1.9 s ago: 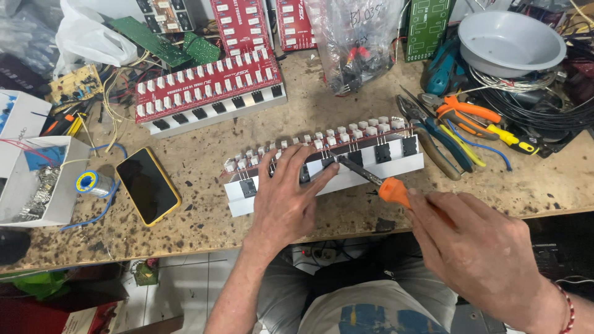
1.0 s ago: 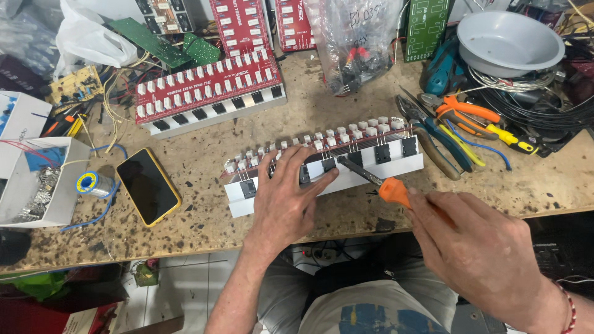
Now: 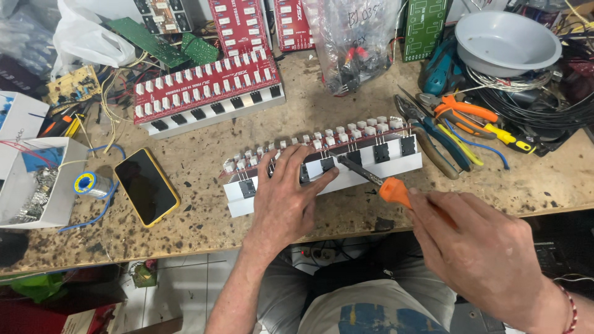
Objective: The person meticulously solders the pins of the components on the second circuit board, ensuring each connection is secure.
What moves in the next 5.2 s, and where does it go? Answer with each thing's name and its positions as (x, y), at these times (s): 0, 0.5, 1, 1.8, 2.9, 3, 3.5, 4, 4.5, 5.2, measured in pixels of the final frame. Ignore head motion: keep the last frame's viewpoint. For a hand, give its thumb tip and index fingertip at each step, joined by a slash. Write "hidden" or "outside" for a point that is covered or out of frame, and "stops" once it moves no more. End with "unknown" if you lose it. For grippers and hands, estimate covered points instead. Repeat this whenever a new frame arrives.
orange-handled soldering iron: (394, 191) (448, 173) (457, 172) (454, 170) (437, 178) (437, 178) (435, 183) (430, 180) stops
left hand: (306, 196)/(334, 171) (307, 197)/(336, 168) (312, 197)/(339, 167) (314, 197)/(339, 167) (336, 187)/(352, 146) (349, 188)/(351, 145) (352, 184)/(350, 150) stops
right hand: (420, 211)/(414, 196) (467, 194)/(474, 184) (475, 191)/(479, 175) (472, 187)/(477, 173) (467, 193)/(457, 177) (468, 194)/(457, 178) (465, 199)/(454, 183) (459, 197)/(450, 181) (452, 196)/(447, 179) (447, 197)/(448, 183)

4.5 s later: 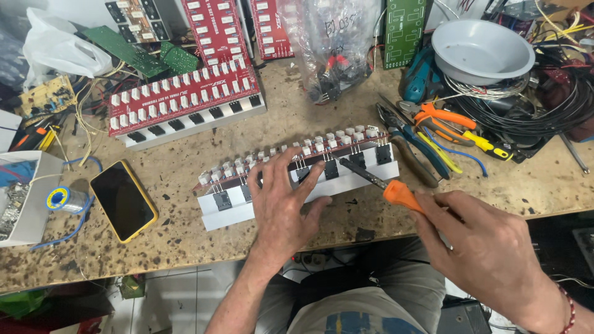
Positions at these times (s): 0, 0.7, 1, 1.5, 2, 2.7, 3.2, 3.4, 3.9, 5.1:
orange-handled soldering iron: (397, 192) (396, 194) (397, 194) (440, 192) (446, 188) (450, 182) (406, 125) (412, 124) (408, 123) (405, 129)
left hand: (326, 198)/(321, 165) (328, 198)/(322, 165) (327, 198)/(323, 165) (330, 198)/(324, 165) (325, 196)/(344, 161) (315, 200)/(353, 163) (313, 200)/(351, 164) (319, 213)/(351, 170) (258, 225)/(221, 185) (256, 214)/(253, 177)
right hand: (423, 210)/(417, 193) (417, 212)/(418, 197) (420, 215)/(417, 196) (463, 214)/(464, 198) (466, 207)/(469, 194) (460, 200)/(473, 179) (364, 156)/(400, 129) (369, 155)/(396, 146) (368, 152)/(393, 134) (368, 157)/(398, 142)

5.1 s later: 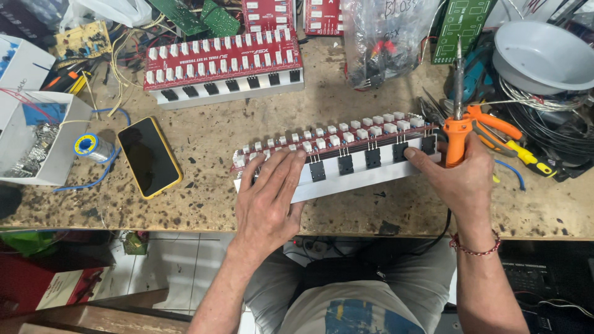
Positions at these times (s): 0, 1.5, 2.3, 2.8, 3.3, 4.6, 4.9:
orange-handled soldering iron: (457, 128) (381, 135) (446, 160) (412, 164) (398, 176) (385, 199) (387, 197)
left hand: (292, 191)/(300, 153) (298, 193)/(300, 150) (303, 195)/(305, 155) (303, 191)/(304, 154) (290, 198)/(325, 172) stops
right hand: (411, 151)/(444, 141) (365, 163)/(362, 142) (407, 176)/(414, 150) (381, 181)/(384, 163) (409, 198)/(411, 176) (398, 215)/(400, 195) (401, 213)/(401, 194)

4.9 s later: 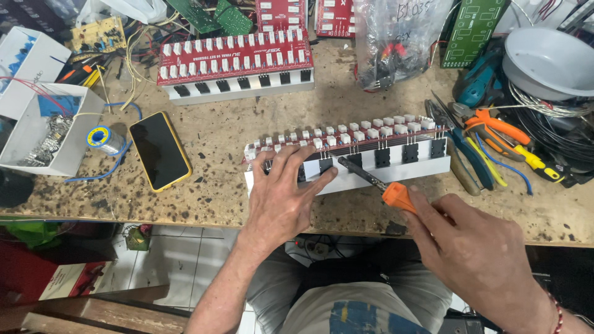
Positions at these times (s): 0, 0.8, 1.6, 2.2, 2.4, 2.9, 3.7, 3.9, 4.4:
orange-handled soldering iron: (397, 195) (397, 194) (396, 194) (459, 186) (463, 178) (457, 168) (433, 154) stops
left hand: (300, 191)/(333, 168) (300, 197)/(325, 160) (297, 197)/(323, 161) (302, 198)/(324, 161) (303, 195)/(325, 161) (302, 187)/(325, 153) (284, 197)/(270, 148) (282, 201)/(284, 154) (276, 205)/(286, 156)
right hand: (411, 211)/(412, 192) (410, 211)/(411, 190) (409, 210)/(411, 190) (472, 204)/(479, 187) (467, 194)/(482, 183) (443, 186)/(460, 207) (402, 162)/(413, 161) (403, 167)/(414, 168) (403, 166)/(415, 168)

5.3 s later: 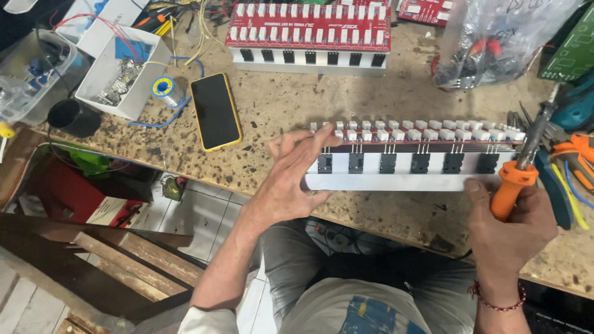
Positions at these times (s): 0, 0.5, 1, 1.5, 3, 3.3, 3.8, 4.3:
orange-handled soldering iron: (517, 176) (516, 174) (412, 205) (398, 196) (391, 200) stops
red circuit board on aluminium heatsink: (413, 158) (411, 156) (410, 158) (400, 156) (410, 158) stops
left hand: (334, 188)/(327, 128) (334, 186)/(310, 134) (335, 182)/(308, 131) (328, 179)/(310, 146) (330, 184)/(324, 169) stops
right hand: (474, 177)/(493, 183) (471, 178)/(496, 179) (428, 229)/(427, 201) (411, 218)/(414, 190) (406, 221)/(408, 197) (406, 221)/(407, 197) (408, 222)/(408, 201) (406, 221)/(408, 203)

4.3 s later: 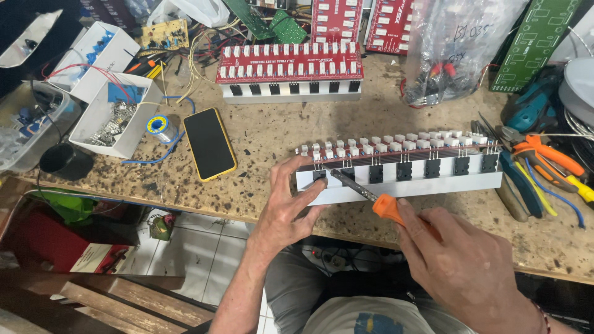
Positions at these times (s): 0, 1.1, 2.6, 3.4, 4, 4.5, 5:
orange-handled soldering iron: (386, 207) (387, 207) (385, 212) (404, 209) (558, 182) (521, 175) (529, 191)
left hand: (329, 199)/(322, 185) (328, 199)/(324, 183) (318, 196)/(319, 186) (319, 195)/(319, 184) (332, 200)/(329, 180) (332, 205)/(317, 184) (322, 212)/(300, 195)
right hand: (403, 223)/(402, 205) (404, 223)/(402, 205) (401, 235)/(401, 210) (419, 233)/(422, 204) (523, 189)/(537, 197) (493, 182)/(495, 186) (492, 200)/(495, 200)

